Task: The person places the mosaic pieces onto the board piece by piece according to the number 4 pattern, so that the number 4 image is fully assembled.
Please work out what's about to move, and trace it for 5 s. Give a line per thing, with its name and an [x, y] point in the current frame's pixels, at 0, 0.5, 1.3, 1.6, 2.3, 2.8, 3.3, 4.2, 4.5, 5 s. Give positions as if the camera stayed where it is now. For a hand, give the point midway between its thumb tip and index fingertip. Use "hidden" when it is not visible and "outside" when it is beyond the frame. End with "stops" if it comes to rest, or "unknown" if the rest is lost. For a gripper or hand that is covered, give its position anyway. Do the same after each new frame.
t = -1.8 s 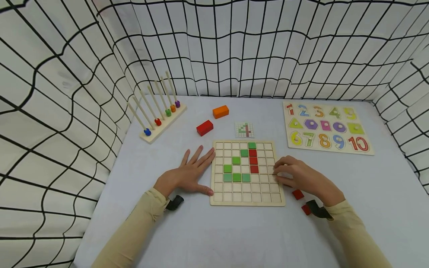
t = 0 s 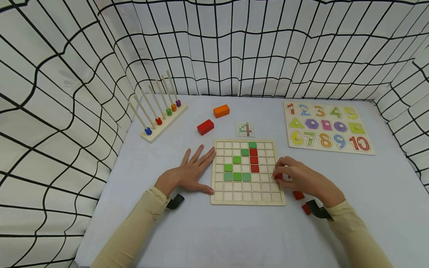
red square mosaic tile: [278, 176] [264, 177] [256, 178] stops
red square mosaic tile: hidden hidden hidden hidden hidden hidden [299, 186] [302, 187] [301, 186] [291, 184]
red square mosaic tile: [298, 195] [298, 195] [298, 195] [298, 195] [298, 195] [298, 195] [298, 195] [307, 199] stops
right hand: [267, 181] [253, 180] [246, 181] [247, 182] [264, 181] [274, 184] [280, 190] [290, 191] [289, 190] [280, 188]

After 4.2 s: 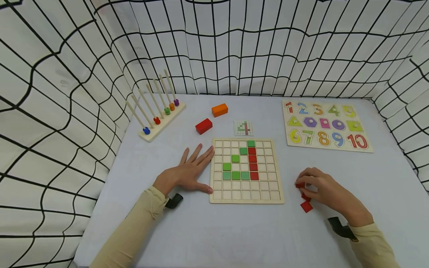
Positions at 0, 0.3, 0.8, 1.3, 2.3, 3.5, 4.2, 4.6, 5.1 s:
red square mosaic tile: [300, 185] [299, 184] [289, 182] [278, 184] [257, 186] stops
right hand: [289, 190] [288, 189] [278, 187] [268, 190] [247, 189] [248, 192] [261, 190] [271, 192] [286, 198]

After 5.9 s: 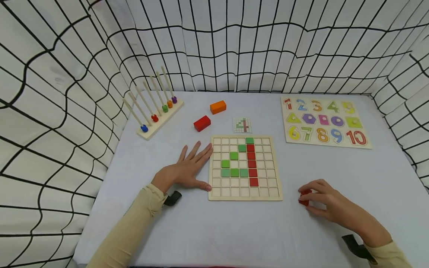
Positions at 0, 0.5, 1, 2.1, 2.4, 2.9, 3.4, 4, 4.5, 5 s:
red square mosaic tile: [304, 202] [302, 200] [293, 195] [257, 191] stops
right hand: [294, 207] [292, 205] [282, 200] [250, 195] [247, 195] [246, 197] [248, 197] [248, 196] [252, 197] [268, 192]

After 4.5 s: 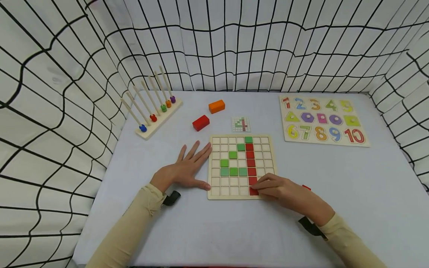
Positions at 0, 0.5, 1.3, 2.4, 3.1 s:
red square mosaic tile: [306, 188] [306, 189] [305, 192] [290, 185] hidden
right hand: [251, 196] [267, 191] [294, 195] [277, 187] unknown

